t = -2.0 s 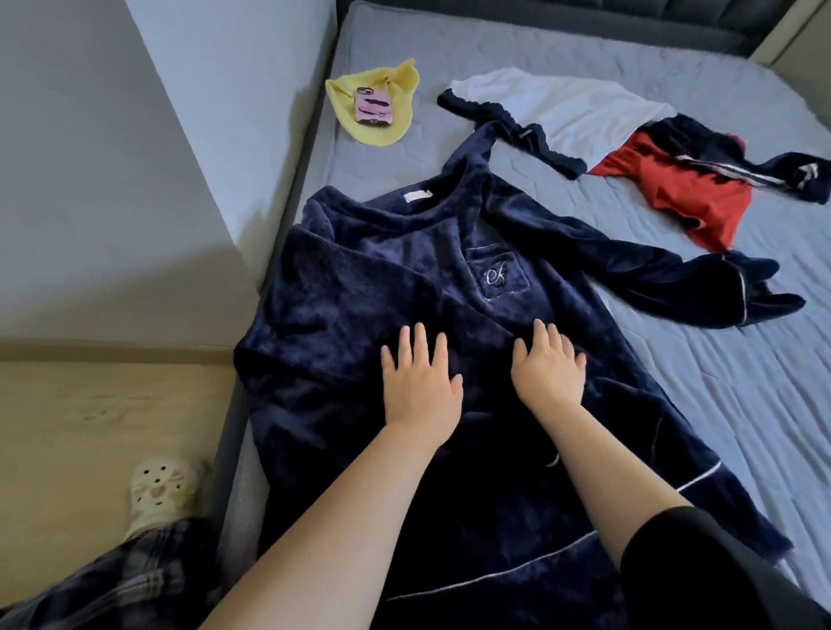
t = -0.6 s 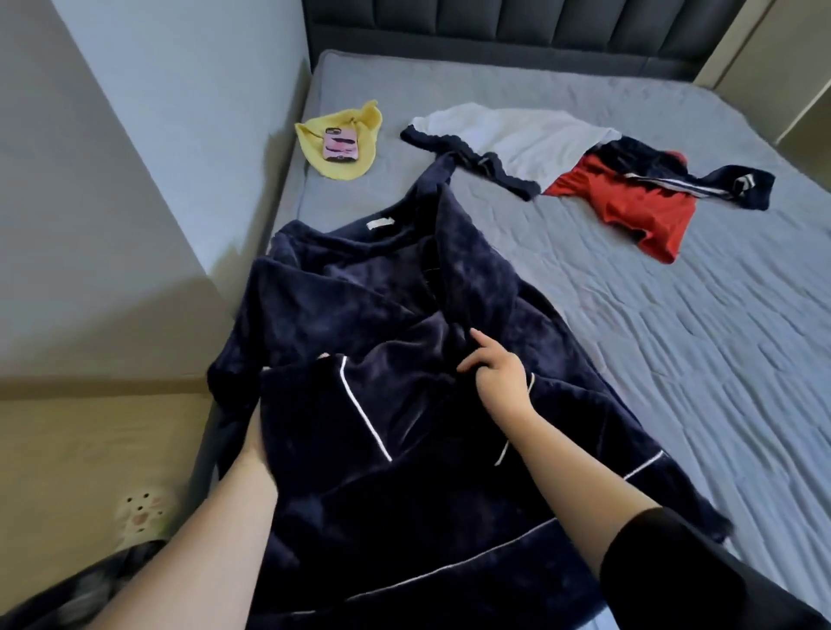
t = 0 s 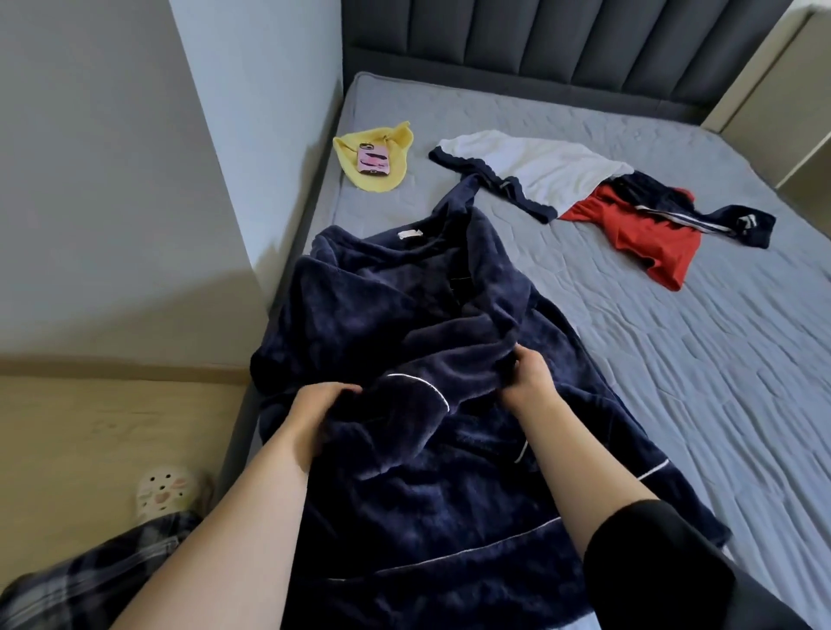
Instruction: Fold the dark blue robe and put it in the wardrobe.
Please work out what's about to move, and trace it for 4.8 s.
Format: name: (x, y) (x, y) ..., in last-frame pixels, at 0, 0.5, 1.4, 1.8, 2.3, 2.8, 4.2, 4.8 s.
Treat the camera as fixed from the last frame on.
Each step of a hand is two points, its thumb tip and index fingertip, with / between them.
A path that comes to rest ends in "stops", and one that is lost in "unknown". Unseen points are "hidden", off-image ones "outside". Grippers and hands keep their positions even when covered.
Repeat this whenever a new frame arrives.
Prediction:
dark blue velvet robe: (435, 422) (440, 425) (431, 432) (430, 434) (428, 442) (432, 434) (431, 411) (403, 399)
left hand: (351, 389)/(369, 391) (406, 422)/(425, 388) (393, 391)/(393, 417) (373, 385)/(375, 379) (366, 453)/(387, 403) (400, 424)/(365, 404) (402, 371)/(396, 332) (344, 324)/(321, 294)
right hand: (500, 334)/(476, 330) (470, 333)/(451, 333) (447, 399)/(448, 414) (490, 378)/(482, 396) (444, 417)/(449, 407) (423, 429)/(434, 448) (453, 320)/(466, 292) (423, 320)/(440, 295)

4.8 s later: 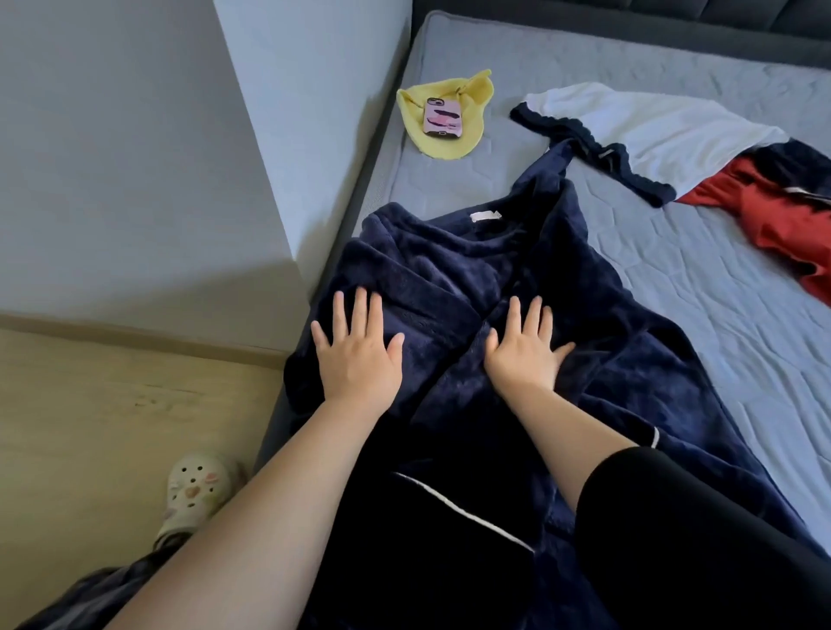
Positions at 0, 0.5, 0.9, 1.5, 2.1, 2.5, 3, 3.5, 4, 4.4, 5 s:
dark blue velvet robe: (461, 429) (464, 409) (465, 407) (531, 510) (530, 544) (521, 543) (532, 564) (533, 559) (523, 549) (516, 525) (510, 506)
left hand: (396, 331)/(370, 290) (421, 257)/(379, 206) (399, 226)/(401, 215) (455, 411)/(464, 431) (453, 510)/(430, 493) (429, 469)/(425, 479) (389, 419)/(379, 423) (369, 410)/(359, 423) (409, 429)/(408, 409) (455, 404)/(412, 412) (394, 392)/(383, 365)
right hand: (493, 329)/(516, 298) (491, 333)/(514, 300) (489, 331)/(509, 302) (542, 340)/(513, 322) (636, 464)/(629, 425) (553, 425)/(554, 383) (446, 513)/(449, 497) (465, 533)/(449, 493) (483, 432)/(475, 439) (507, 372)/(496, 372) (563, 332)/(554, 332)

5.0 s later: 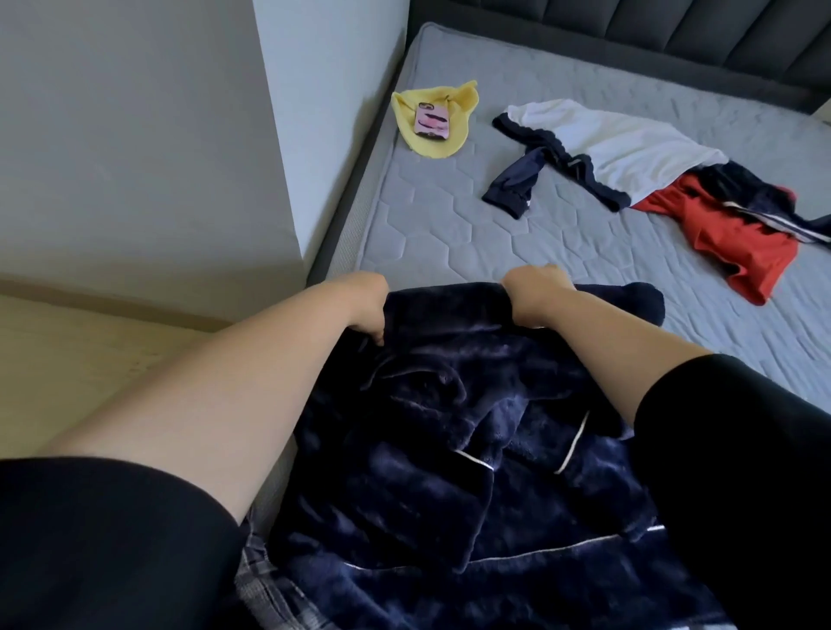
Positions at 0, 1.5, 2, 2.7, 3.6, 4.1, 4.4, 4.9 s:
dark blue velvet robe: (474, 442) (488, 402) (484, 405) (476, 404) (493, 403) (453, 389) (348, 376) (383, 385)
left hand: (381, 345)/(373, 324) (468, 409)/(472, 357) (462, 415)/(471, 363) (358, 373)/(340, 331) (359, 389)/(345, 380) (297, 313)/(293, 328) (156, 292)/(145, 316) (287, 312)/(305, 308)
right hand: (524, 304)/(517, 304) (615, 361)/(617, 341) (548, 365)/(554, 326) (440, 337)/(452, 294) (437, 362)/(443, 331) (405, 322)/(390, 301) (285, 309)/(300, 288) unknown

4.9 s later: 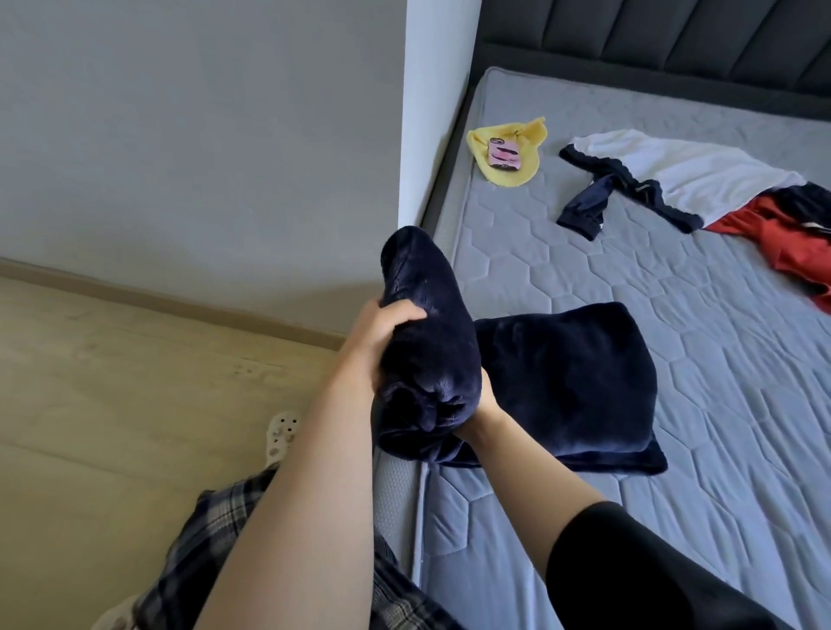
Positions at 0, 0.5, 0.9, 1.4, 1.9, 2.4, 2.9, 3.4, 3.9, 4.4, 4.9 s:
dark blue velvet robe: (506, 377) (553, 372) (554, 377) (565, 380) (541, 387) (547, 390) (550, 390) (547, 400) (442, 347) outside outside
left hand: (428, 312)/(437, 311) (538, 345)/(555, 334) (495, 347)/(524, 337) (586, 386)/(574, 322) (589, 386)/(568, 324) (619, 401)/(579, 324) (617, 420)/(588, 334) (581, 434)/(572, 344) (426, 391)/(377, 276) outside outside

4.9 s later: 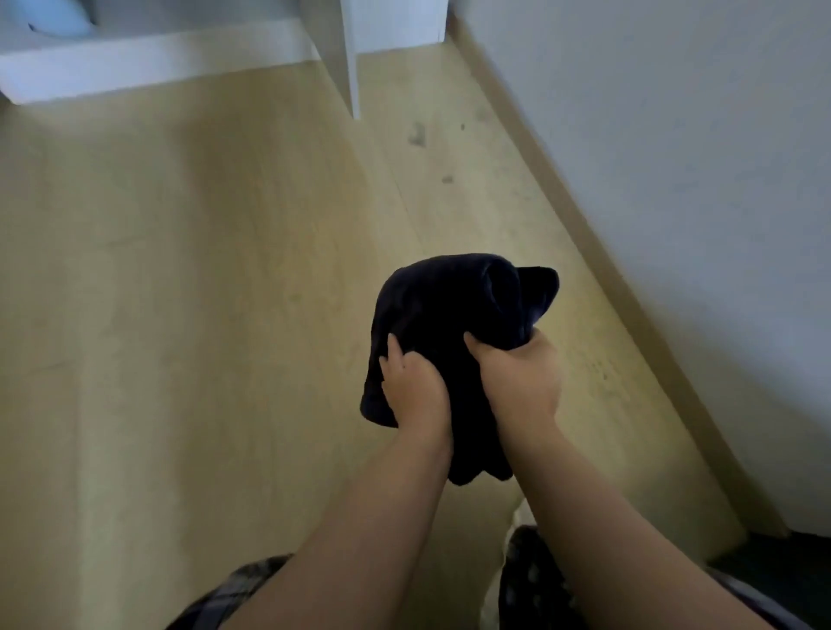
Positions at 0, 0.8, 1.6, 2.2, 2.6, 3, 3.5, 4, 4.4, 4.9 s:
dark blue velvet robe: (451, 344) (399, 284) hidden hidden hidden hidden hidden hidden hidden hidden
left hand: (411, 356)/(398, 325) (356, 225)/(358, 220) unknown
right hand: (469, 328)/(489, 331) (404, 257)/(415, 268) unknown

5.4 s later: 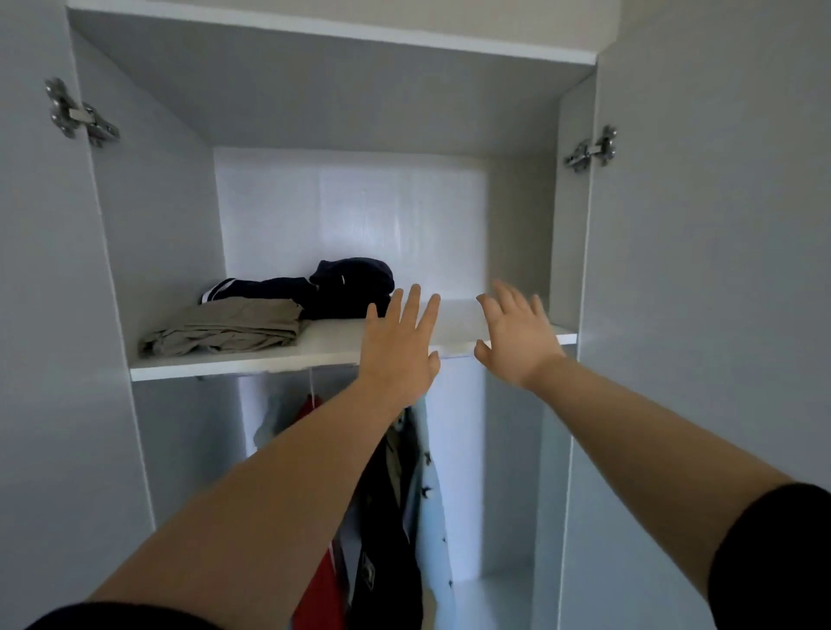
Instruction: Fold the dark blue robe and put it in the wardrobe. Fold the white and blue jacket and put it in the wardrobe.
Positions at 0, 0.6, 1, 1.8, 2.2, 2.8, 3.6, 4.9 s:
left hand: (438, 346)/(432, 287) outside unknown
right hand: (476, 339)/(483, 294) outside unknown

